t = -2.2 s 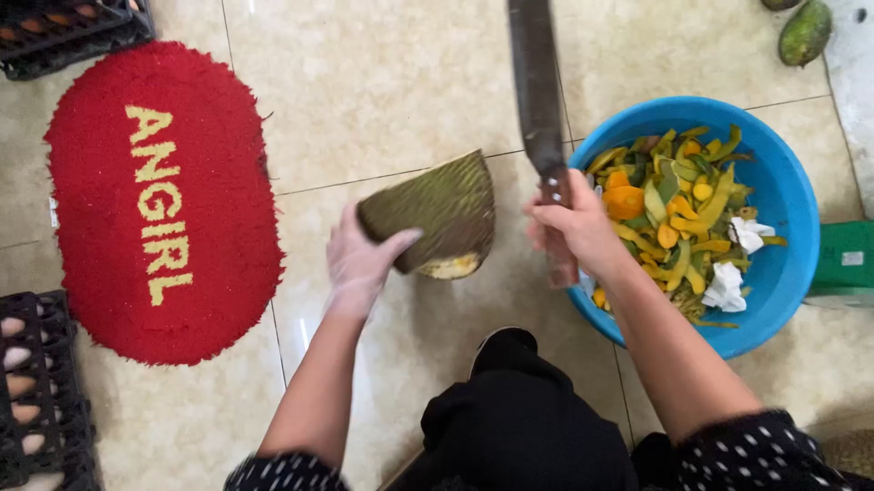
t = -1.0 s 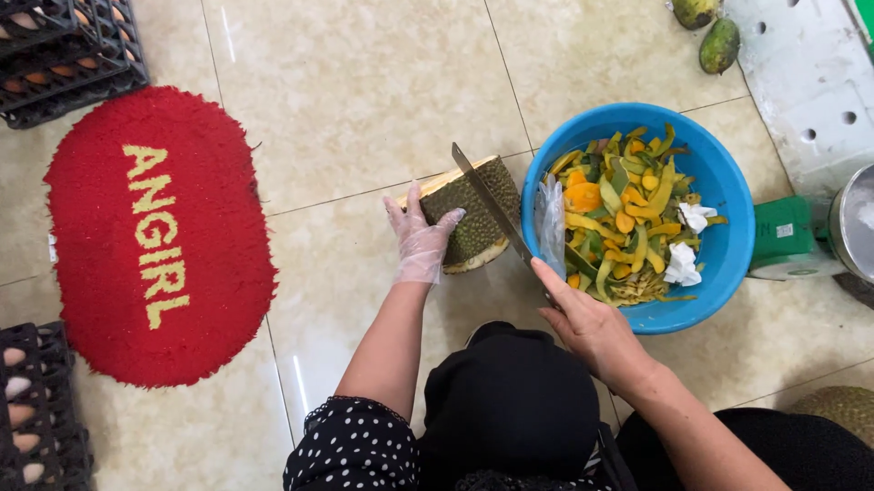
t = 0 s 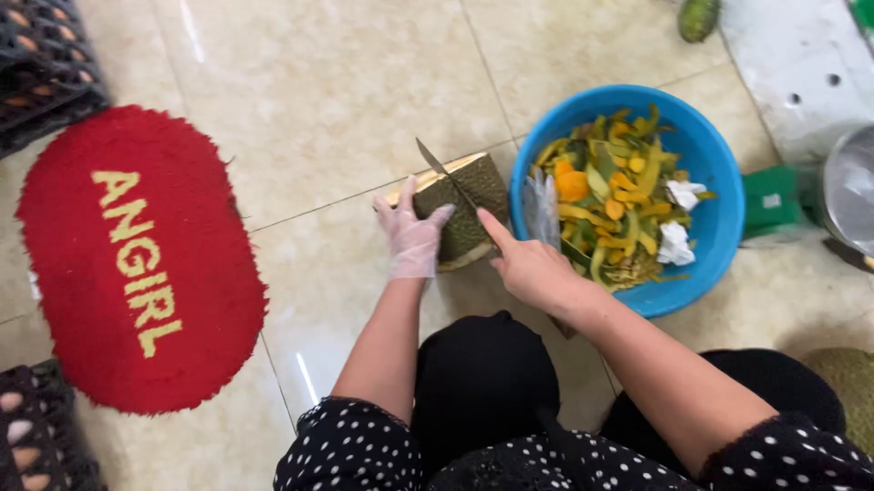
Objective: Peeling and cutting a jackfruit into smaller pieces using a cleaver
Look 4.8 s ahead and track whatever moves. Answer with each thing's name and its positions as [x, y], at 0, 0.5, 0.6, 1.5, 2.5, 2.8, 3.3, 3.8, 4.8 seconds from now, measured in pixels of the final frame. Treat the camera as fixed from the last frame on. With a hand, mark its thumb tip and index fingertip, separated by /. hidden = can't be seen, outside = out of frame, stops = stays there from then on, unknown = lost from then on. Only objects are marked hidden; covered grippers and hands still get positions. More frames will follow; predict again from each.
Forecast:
cleaver with wooden handle: [471, 205] [508, 246] [502, 241] [474, 237] [486, 250] [487, 257] [484, 259] [487, 237] [466, 210]
cut jackfruit piece: [457, 211] [464, 211] [464, 210] [452, 195] [461, 200] [463, 199] [458, 198] [448, 159] [439, 137]
left hand: [451, 208]/[413, 178] [460, 210]/[422, 180] [461, 211]/[423, 179] [448, 182]/[392, 165] [458, 191]/[403, 163] [465, 199]/[399, 159] [485, 182]/[415, 122] [462, 109]/[394, 62] [443, 75]/[374, 35]
right hand: [492, 263]/[479, 214] [533, 308]/[550, 306] [524, 299]/[539, 296] [486, 275]/[497, 272] [499, 292]/[514, 290] [499, 300]/[512, 296] [494, 294]/[505, 292] [509, 292]/[522, 292] [479, 248]/[490, 249]

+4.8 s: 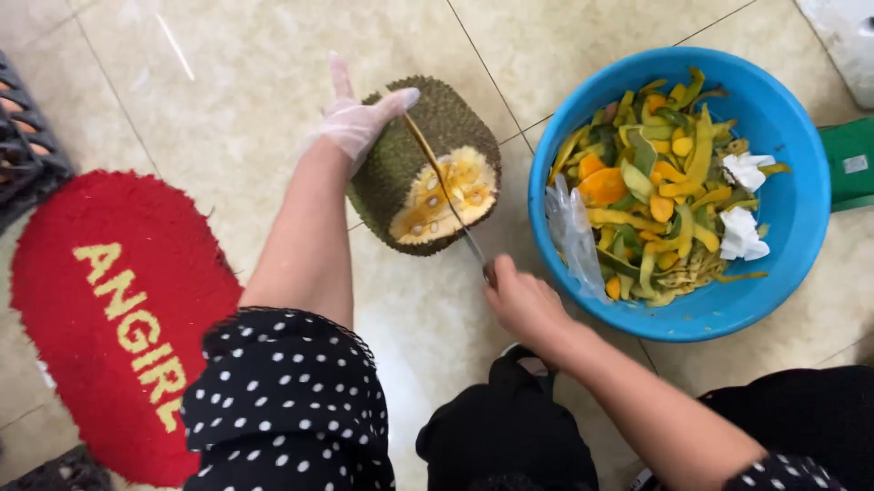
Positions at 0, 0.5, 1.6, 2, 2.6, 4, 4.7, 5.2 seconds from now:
cleaver with wooden handle: [471, 243] [447, 224] [466, 261] [471, 256] [470, 258] [463, 248] [472, 244] [468, 261]
cut jackfruit piece: [426, 166] [409, 157] [457, 226] [455, 212] [435, 181] [393, 192] [421, 252] [425, 274]
cut jackfruit piece: hidden hidden hidden hidden hidden [469, 155] [489, 210] [483, 232]
left hand: [419, 95]/[330, 55] [382, 84]/[311, 60] [444, 186]/[370, 136] [441, 159]/[372, 111] [410, 110]/[345, 75] [377, 98]/[318, 74] [404, 196]/[336, 156] [427, 273]/[357, 242]
right hand: [491, 287]/[505, 286] [464, 270]/[479, 261] [479, 303]/[491, 296] [483, 302]/[493, 295] [481, 307]/[495, 302] [478, 287]/[487, 283] [503, 321]/[503, 289] [518, 343]/[513, 300]

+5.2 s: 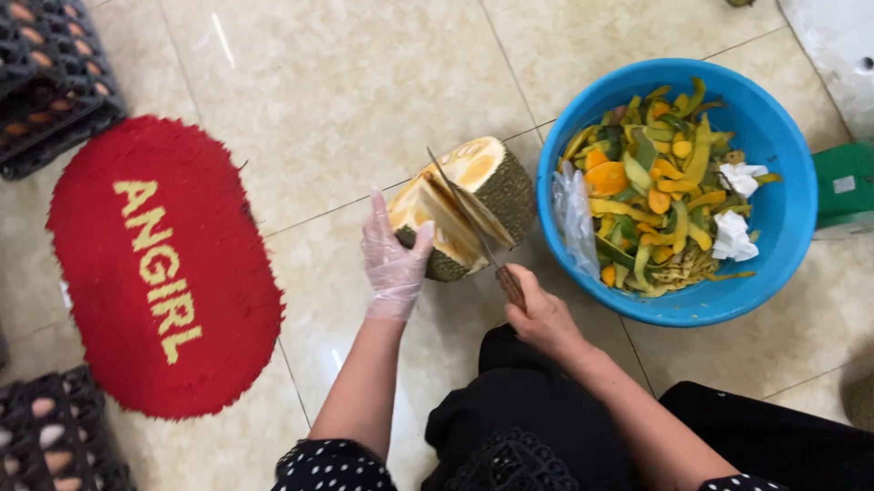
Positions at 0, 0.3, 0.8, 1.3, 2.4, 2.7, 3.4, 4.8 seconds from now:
cleaver with wooden handle: [472, 225] [476, 220] [473, 213] [460, 216] [450, 210] [451, 210] [469, 240] [469, 257]
cut jackfruit piece: [432, 229] [431, 234] [413, 236] [419, 234] [410, 240] [408, 241] [394, 252] [382, 265]
cut jackfruit piece: [489, 188] [486, 193] [471, 190] stops
left hand: [433, 227]/[373, 191] [432, 228]/[375, 198] [392, 212]/[335, 185] [403, 216]/[369, 214] [383, 244]/[356, 239] [375, 248]/[351, 243] [346, 282]/[328, 273] [329, 298]/[307, 298]
right hand: [511, 306]/[509, 267] [523, 292]/[518, 253] [511, 283]/[504, 245] [499, 279]/[487, 247] [492, 268]/[479, 240] [495, 268]/[482, 242] [507, 290]/[494, 256] [518, 320]/[503, 283]

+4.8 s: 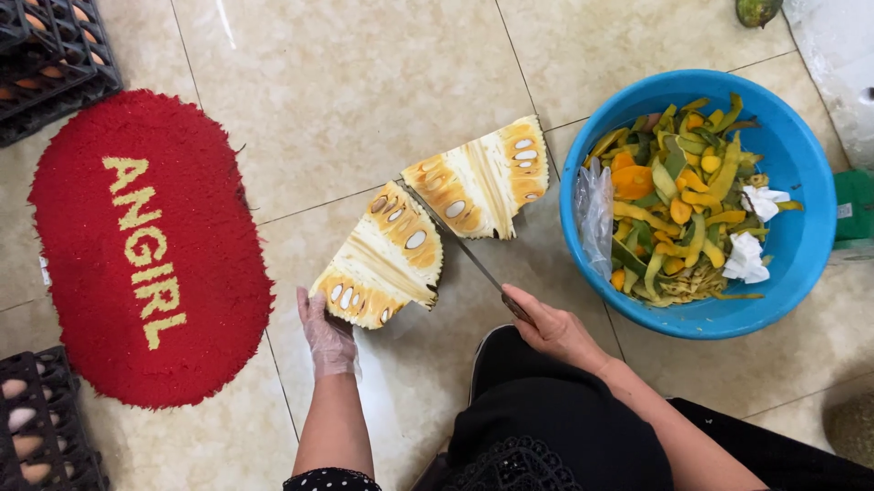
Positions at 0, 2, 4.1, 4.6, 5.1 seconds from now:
cleaver with wooden handle: [471, 256] [730, 257] [735, 263] stops
cut jackfruit piece: [380, 259] [399, 276] stops
left hand: [323, 290]/[300, 288] [292, 352]/[321, 377] [311, 373]/[284, 372] [310, 365]/[276, 360] [310, 377]/[275, 369]
right hand: [517, 326]/[505, 286] [721, 312]/[753, 286] unknown

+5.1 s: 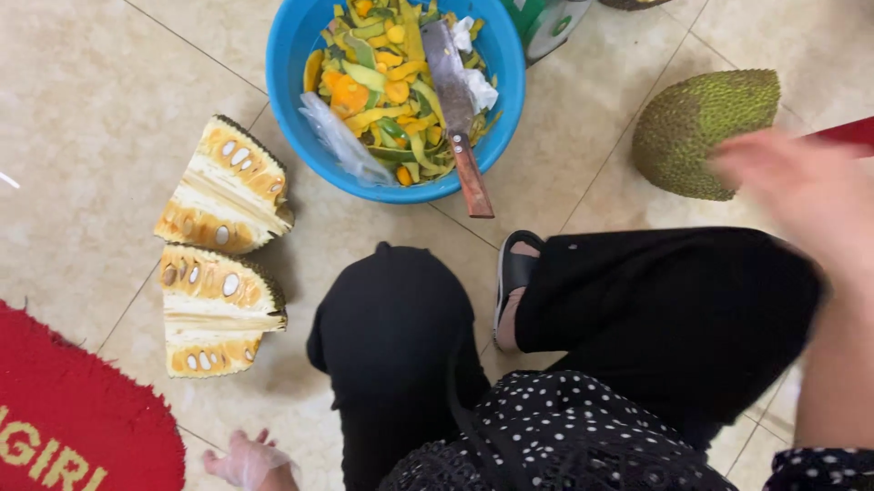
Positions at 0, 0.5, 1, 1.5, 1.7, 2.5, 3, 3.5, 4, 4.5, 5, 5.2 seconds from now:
pink and white tissue packet: hidden hidden hidden hidden hidden hidden hidden [629, 266] [634, 274] [647, 404] [652, 376] hidden
left hand: [236, 436]/[203, 454] [228, 394]/[221, 393] [245, 386]/[282, 397] [216, 304]/[229, 283] [134, 242]/[165, 206] [184, 121]/[218, 115] [230, 103]/[244, 97] [242, 126]/[230, 125] [264, 131]/[233, 129] [287, 124]/[255, 114] [244, 147]/[210, 142] [232, 153]/[199, 149]
right hand: [706, 168]/[703, 166] [505, 295]/[513, 299] [767, 114]/[789, 60] [612, 147]/[605, 127] [408, 257]/[398, 253] [297, 269]/[319, 268] [525, 256]/[517, 244] [683, 307]/[698, 305] [588, 261]/[601, 231] [621, 355]/[617, 337] [468, 183]/[458, 159] [447, 186]/[447, 170]

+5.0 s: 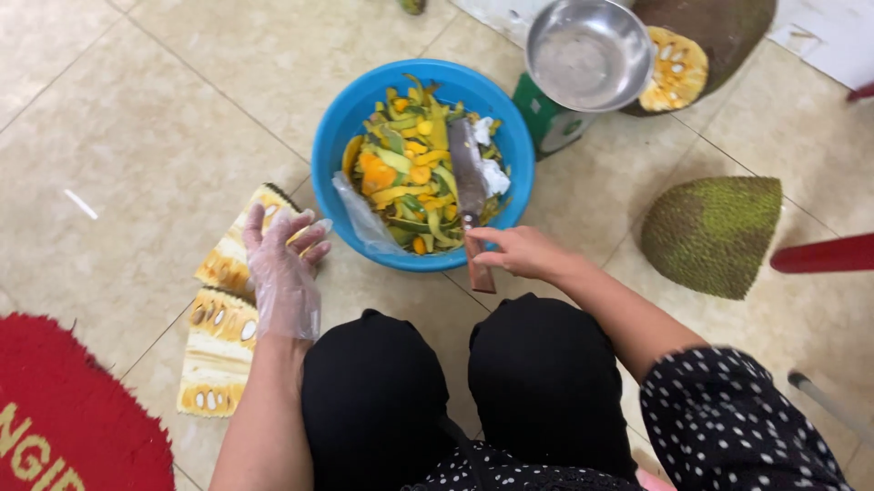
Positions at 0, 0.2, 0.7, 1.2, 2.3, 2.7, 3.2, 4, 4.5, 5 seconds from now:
cleaver with wooden handle: [468, 191] [472, 188] [470, 179] [473, 193] [399, 132] [337, 224] [294, 240] [304, 215] [293, 229] [270, 223]
cut jackfruit piece: [239, 250] [239, 250] [239, 250] [239, 250] [239, 250] [239, 250] [242, 251] [236, 233] [254, 232] [261, 226]
left hand: [287, 215]/[261, 208] [276, 219]/[251, 212] [266, 214]/[263, 205] [347, 204]/[346, 201] [205, 446]/[226, 442] [157, 390]/[145, 400] [186, 240]/[204, 254] [233, 224]/[216, 237] [259, 243]/[228, 234] [262, 242]/[236, 231]
right hand: [479, 259]/[473, 237] [462, 260]/[464, 244] [529, 250]/[501, 214] [538, 257]/[518, 214] [450, 198]/[437, 166] [382, 286]/[360, 232] [352, 293]/[324, 260] [349, 272]/[328, 234] [344, 272]/[321, 241] [319, 261]/[293, 236]

